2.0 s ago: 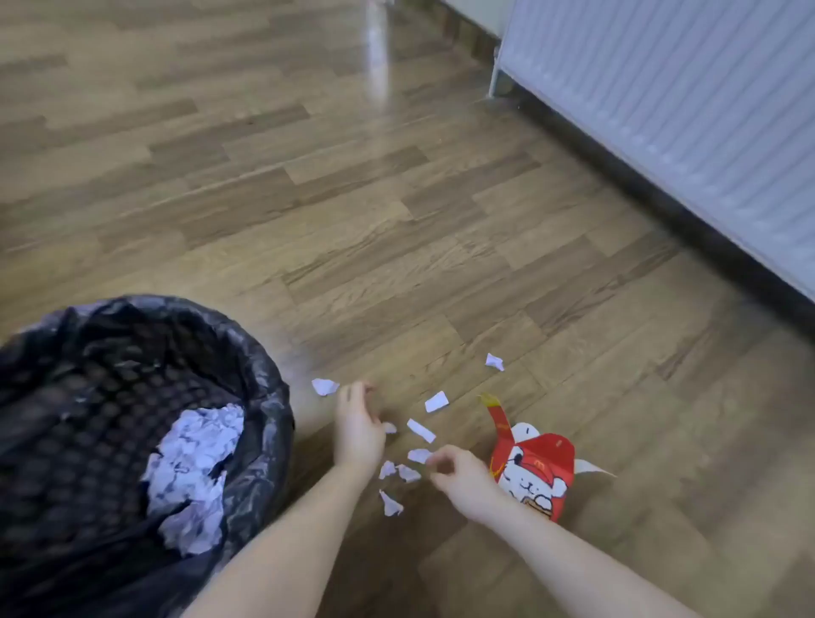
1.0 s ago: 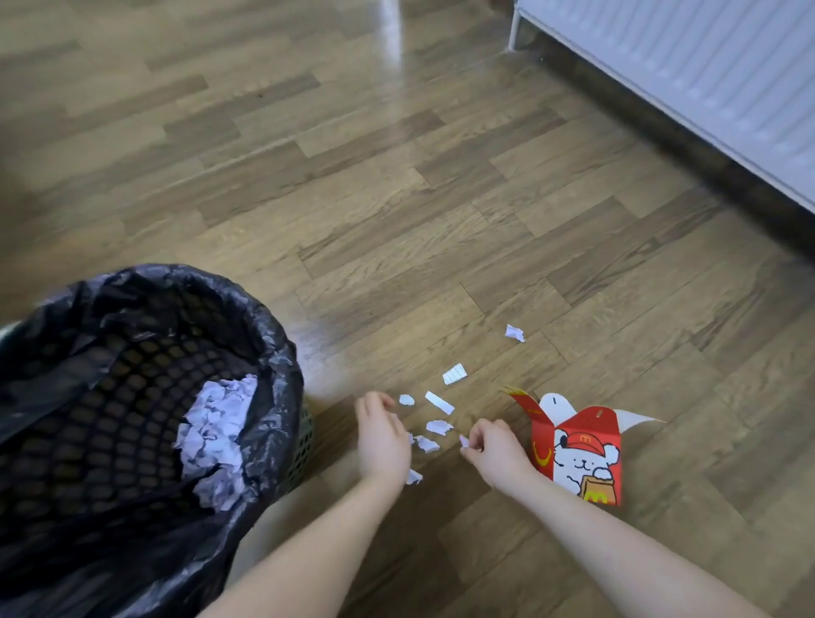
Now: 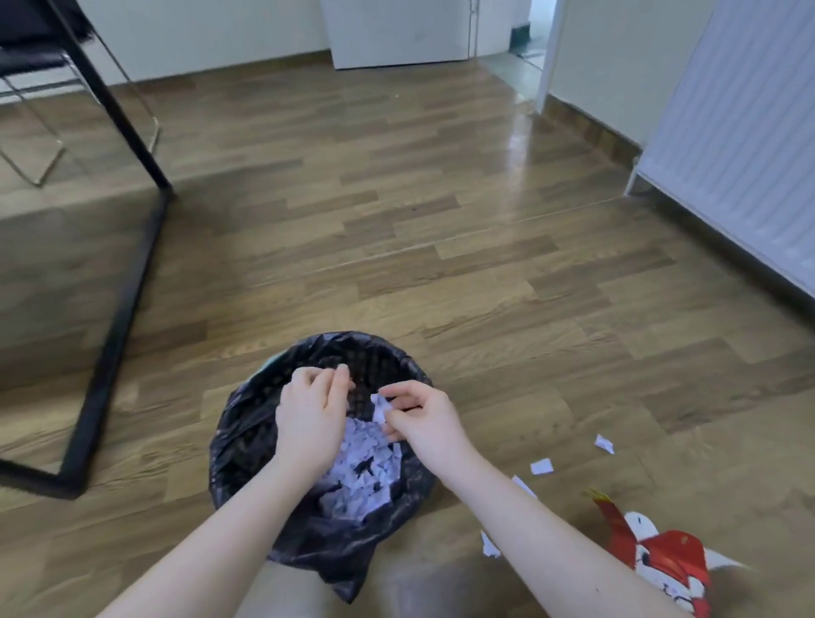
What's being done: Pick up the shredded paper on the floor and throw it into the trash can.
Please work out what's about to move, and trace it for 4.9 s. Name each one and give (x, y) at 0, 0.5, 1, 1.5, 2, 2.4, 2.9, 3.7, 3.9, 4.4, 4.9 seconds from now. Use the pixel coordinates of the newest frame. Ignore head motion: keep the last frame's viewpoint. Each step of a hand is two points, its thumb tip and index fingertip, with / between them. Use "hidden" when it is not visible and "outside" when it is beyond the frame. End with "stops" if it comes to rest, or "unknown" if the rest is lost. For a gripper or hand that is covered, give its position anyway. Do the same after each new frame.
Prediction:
white paper scrap: (605, 443) (605, 443) (599, 444) (568, 455) (537, 491) (523, 499) (522, 505) (377, 420) (373, 428) hidden hidden
white paper strip: (523, 487) (523, 487) (523, 487) (523, 487) (523, 487) (514, 495) (513, 506) (369, 422) (366, 435) hidden hidden
left hand: (337, 366)/(352, 386) (556, 458)/(552, 449) (536, 487)/(549, 453) (517, 493)/(524, 487) (495, 483)/(486, 475) (499, 526)/(493, 480) (495, 503)/(492, 500) (336, 391)/(333, 404) (337, 408)/(330, 422) (353, 408)/(350, 439) (502, 476)/(510, 468)
right hand: (384, 409)/(375, 394) (536, 449)/(539, 443) (601, 450)/(607, 432) (564, 452)/(567, 453) (523, 502)/(520, 489) (499, 527)/(514, 489) (515, 502)/(518, 501) (369, 417)/(371, 416) (362, 434)/(365, 426) (367, 402)/(359, 400) (510, 454)/(504, 446)

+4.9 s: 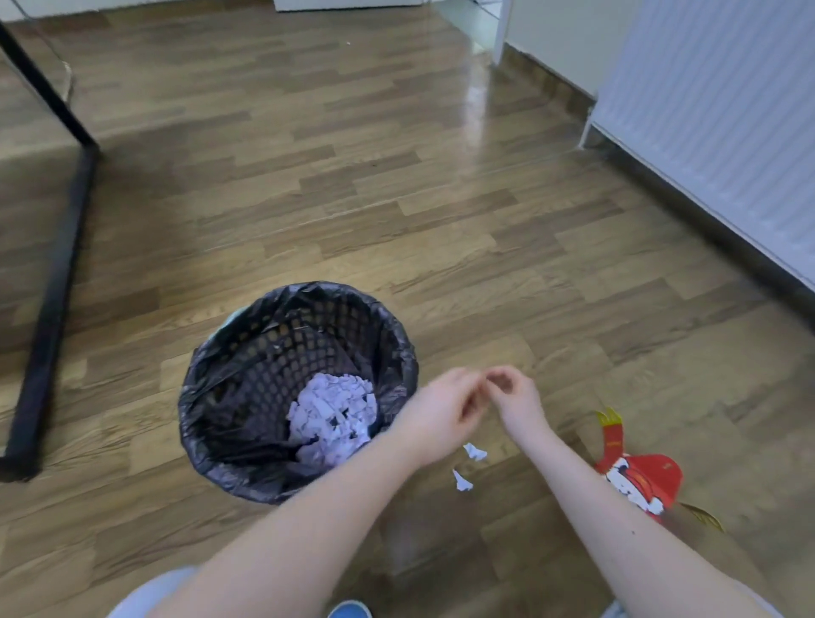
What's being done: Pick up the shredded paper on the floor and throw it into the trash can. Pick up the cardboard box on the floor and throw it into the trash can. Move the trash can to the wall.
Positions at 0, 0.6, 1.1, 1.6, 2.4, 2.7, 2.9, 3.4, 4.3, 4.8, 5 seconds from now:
red cardboard meal box: (641, 484) (641, 484) (641, 484) (641, 484) (641, 484) (643, 491) (638, 493) (599, 365) (338, 399) stops
white paper scrap: (475, 451) (469, 455) (479, 452) (395, 291) hidden hidden hidden hidden hidden hidden hidden
left hand: (476, 401)/(483, 394) (424, 439)/(435, 422) (437, 449)/(449, 442) (382, 316)/(380, 334) (562, 387)/(550, 383) (622, 479)/(604, 468) (614, 483)/(612, 472) (575, 368)/(581, 344) (223, 387)/(200, 370) (183, 378)/(181, 353) (105, 186)/(119, 165)
right hand: (481, 386)/(476, 379) (455, 487)/(469, 449) (477, 450)/(476, 449) (387, 295)/(381, 293) (600, 388)/(608, 376) (664, 498)/(661, 514) (657, 503)/(643, 504) (628, 384)/(622, 371) (371, 339)/(354, 334) (400, 315)/(393, 282) (474, 148)/(468, 102)

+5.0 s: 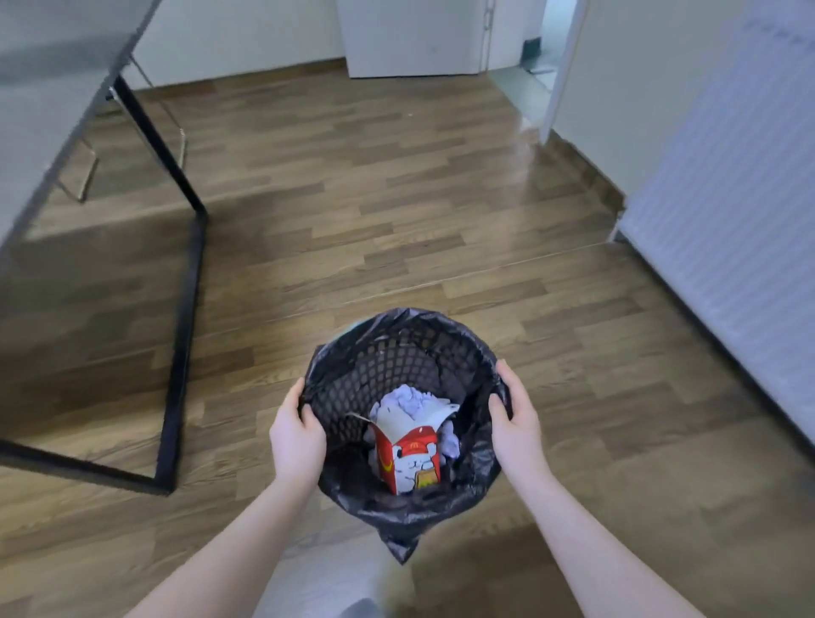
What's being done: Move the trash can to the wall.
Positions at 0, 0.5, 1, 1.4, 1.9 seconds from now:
left hand: (304, 405)/(303, 379) (584, 137)/(566, 90) unknown
right hand: (494, 397)/(494, 361) outside unknown

